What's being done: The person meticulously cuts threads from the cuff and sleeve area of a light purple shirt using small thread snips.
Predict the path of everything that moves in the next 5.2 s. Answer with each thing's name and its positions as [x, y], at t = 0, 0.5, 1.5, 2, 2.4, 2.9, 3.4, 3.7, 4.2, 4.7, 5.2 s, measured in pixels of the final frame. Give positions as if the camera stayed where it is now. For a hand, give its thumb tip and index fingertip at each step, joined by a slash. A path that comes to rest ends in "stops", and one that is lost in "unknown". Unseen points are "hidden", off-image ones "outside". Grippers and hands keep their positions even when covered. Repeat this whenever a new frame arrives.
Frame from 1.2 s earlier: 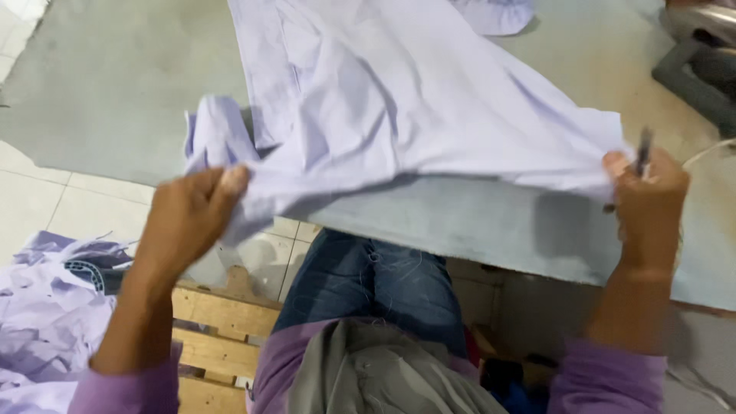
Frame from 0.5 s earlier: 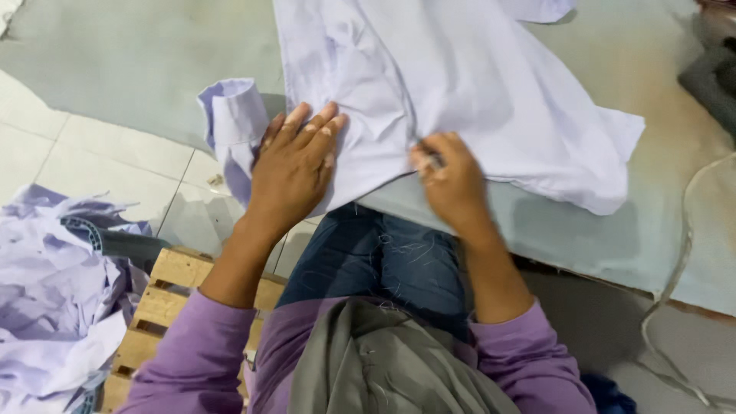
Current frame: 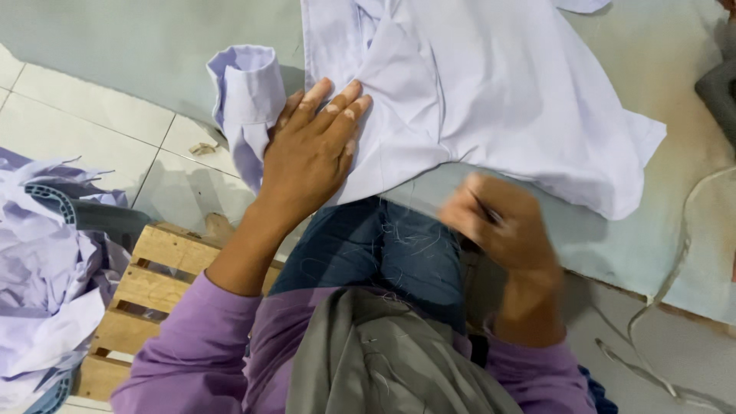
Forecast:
light purple shirt: [462, 90] [462, 91] [463, 81] [461, 51] [459, 50] [453, 45] [449, 51] [450, 51] [461, 63] [486, 45] [474, 54]
small black thread snips: [486, 212] [485, 267] [525, 164] [554, 120] [434, 177] [426, 205] [417, 164] [410, 158] [607, 171] [543, 161] [491, 159]
left hand: [351, 139]/[368, 105] [349, 141]/[369, 109] [326, 187]/[341, 179] [343, 96]/[332, 81] [367, 128]/[358, 119] [411, 142]/[406, 136] [379, 143]/[380, 166] [382, 145]/[377, 168] [266, 263]/[272, 243] [442, 159]/[452, 137] [439, 148]/[438, 143]
right hand: [439, 218]/[460, 230] [446, 287]/[462, 288] [523, 180]/[528, 163] [530, 121]/[545, 123] [410, 181]/[413, 184] [403, 215]/[409, 217] [412, 180]/[424, 165] [406, 172]/[416, 159] [580, 178]/[580, 169] [509, 155]/[509, 147] [472, 162]/[466, 161]

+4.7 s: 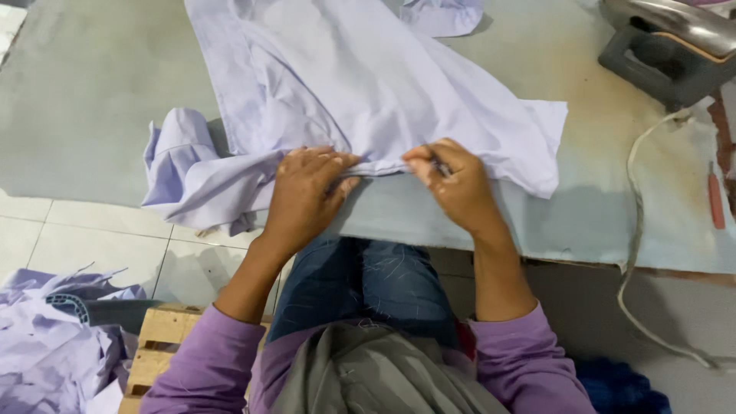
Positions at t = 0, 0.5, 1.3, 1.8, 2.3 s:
small black thread snips: [439, 167] [405, 177] [398, 189] [371, 198] [402, 220]
right hand: [410, 170]/[407, 163] [389, 183]/[385, 184] [376, 199]/[380, 186] [346, 218]/[352, 206] [384, 225]/[376, 217]

